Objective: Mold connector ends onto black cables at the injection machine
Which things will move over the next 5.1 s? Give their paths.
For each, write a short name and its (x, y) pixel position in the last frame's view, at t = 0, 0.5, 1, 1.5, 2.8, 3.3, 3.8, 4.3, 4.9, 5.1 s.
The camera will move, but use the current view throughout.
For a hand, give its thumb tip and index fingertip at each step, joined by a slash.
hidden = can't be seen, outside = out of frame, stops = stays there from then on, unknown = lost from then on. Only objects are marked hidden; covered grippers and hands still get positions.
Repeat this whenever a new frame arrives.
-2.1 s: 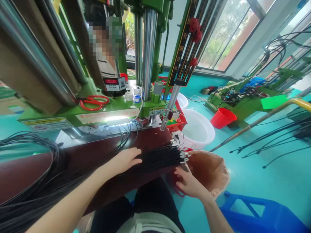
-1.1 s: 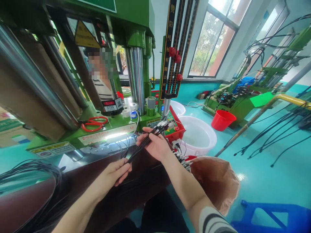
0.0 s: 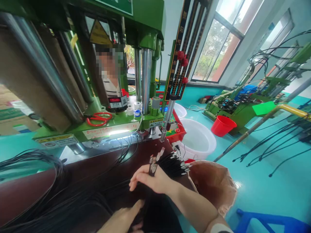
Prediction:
bunch of black cables with metal plugs: (147, 191) (143, 177) (144, 178) (134, 171) (153, 168) (151, 167) (151, 167) (150, 168) (150, 174) (150, 175)
metal connector jig bar: hidden (137, 142) (137, 142) (135, 145) (156, 151) (157, 153) (156, 153) (155, 153) stops
left hand: (145, 229)/(148, 206) (149, 172)/(151, 183) (150, 165)/(151, 170) (139, 164)/(139, 168) (158, 166)/(157, 169) (161, 167)/(155, 171) (161, 167)/(154, 171) (160, 167)/(154, 171) (155, 162)/(150, 167) (154, 162)/(151, 167)
right hand: (137, 176)/(132, 183) (133, 161)/(122, 163) (133, 173)/(127, 159) (149, 147)/(146, 145) (164, 165)/(161, 158) (165, 166)/(161, 159) (165, 167)/(161, 159) stops

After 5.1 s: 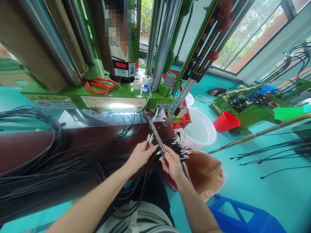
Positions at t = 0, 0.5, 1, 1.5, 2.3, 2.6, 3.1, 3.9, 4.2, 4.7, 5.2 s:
bunch of black cables with metal plugs: (150, 157) (149, 159) (149, 161) (148, 163) (148, 164) (146, 166) (146, 165) (145, 165) (144, 166) (143, 167) (145, 162)
metal connector jig bar: (157, 138) (156, 136) (153, 136) (157, 136) (155, 138) (152, 140) (152, 140) (152, 141) (149, 143) (145, 145) (142, 141)
left hand: (157, 145)/(152, 150) (156, 146)/(151, 150) (152, 144)/(151, 147) (152, 145)/(149, 153) (150, 145)/(144, 154) (149, 144)/(144, 154) (147, 142)/(141, 152) (135, 136)/(134, 147) (141, 142)/(133, 154) (139, 143)/(130, 157) (120, 151)/(113, 158)
right hand: (165, 152)/(161, 144) (164, 152)/(161, 144) (162, 153)/(159, 145) (166, 153)/(162, 145) (164, 155)/(161, 146) (162, 156)/(159, 146) (163, 154)/(159, 147) (163, 154)/(158, 147) (162, 155)/(156, 148) (159, 158)/(153, 151) (157, 144)/(151, 141)

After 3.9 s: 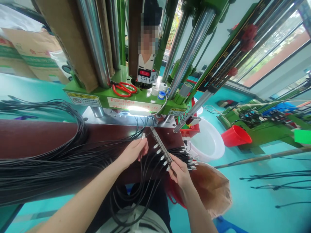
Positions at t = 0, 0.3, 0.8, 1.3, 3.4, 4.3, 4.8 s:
bunch of black cables with metal plugs: (152, 170) (150, 171) (149, 172) (151, 168) (146, 155) stops
metal connector jig bar: (162, 147) (159, 148) (156, 149) (152, 146) (146, 141) stops
bunch of black cables with molded plugs: (138, 131) (138, 131) (138, 131) (138, 131) (138, 131) (142, 122) (141, 119)
left hand: (148, 139)/(145, 151) (153, 146)/(144, 157) (151, 147)/(141, 159) (133, 152)/(125, 158) (123, 130)/(121, 132) (144, 116)/(144, 116) (144, 113)/(144, 112)
right hand: (171, 162)/(167, 153) (170, 162)/(165, 154) (167, 165)/(162, 156) (166, 150)/(161, 147) (137, 99)/(138, 98) (180, 134)/(176, 132) unknown

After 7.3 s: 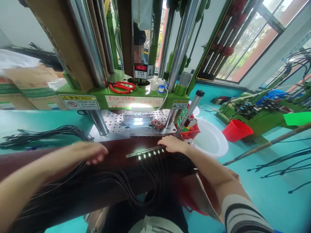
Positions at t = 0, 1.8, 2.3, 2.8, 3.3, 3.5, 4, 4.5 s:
bunch of black cables with metal plugs: (154, 170) (144, 135) (144, 135) (144, 135) (143, 136) stops

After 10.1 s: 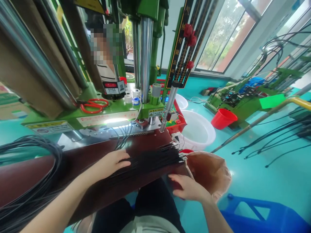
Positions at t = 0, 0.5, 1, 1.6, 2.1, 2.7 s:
bunch of black cables with metal plugs: (135, 156) (130, 151) (140, 153) (143, 169) (144, 161) (146, 166)
left hand: (130, 163)/(129, 164) (122, 158)/(120, 157) (125, 168)/(122, 171) (147, 176)/(150, 180) (149, 161)/(150, 165) (150, 157)/(150, 157)
right hand: (176, 193)/(168, 177) (144, 196)/(134, 189) (161, 132)/(156, 129) (144, 145)/(136, 135) (141, 145)/(132, 141) (133, 150)/(128, 155)

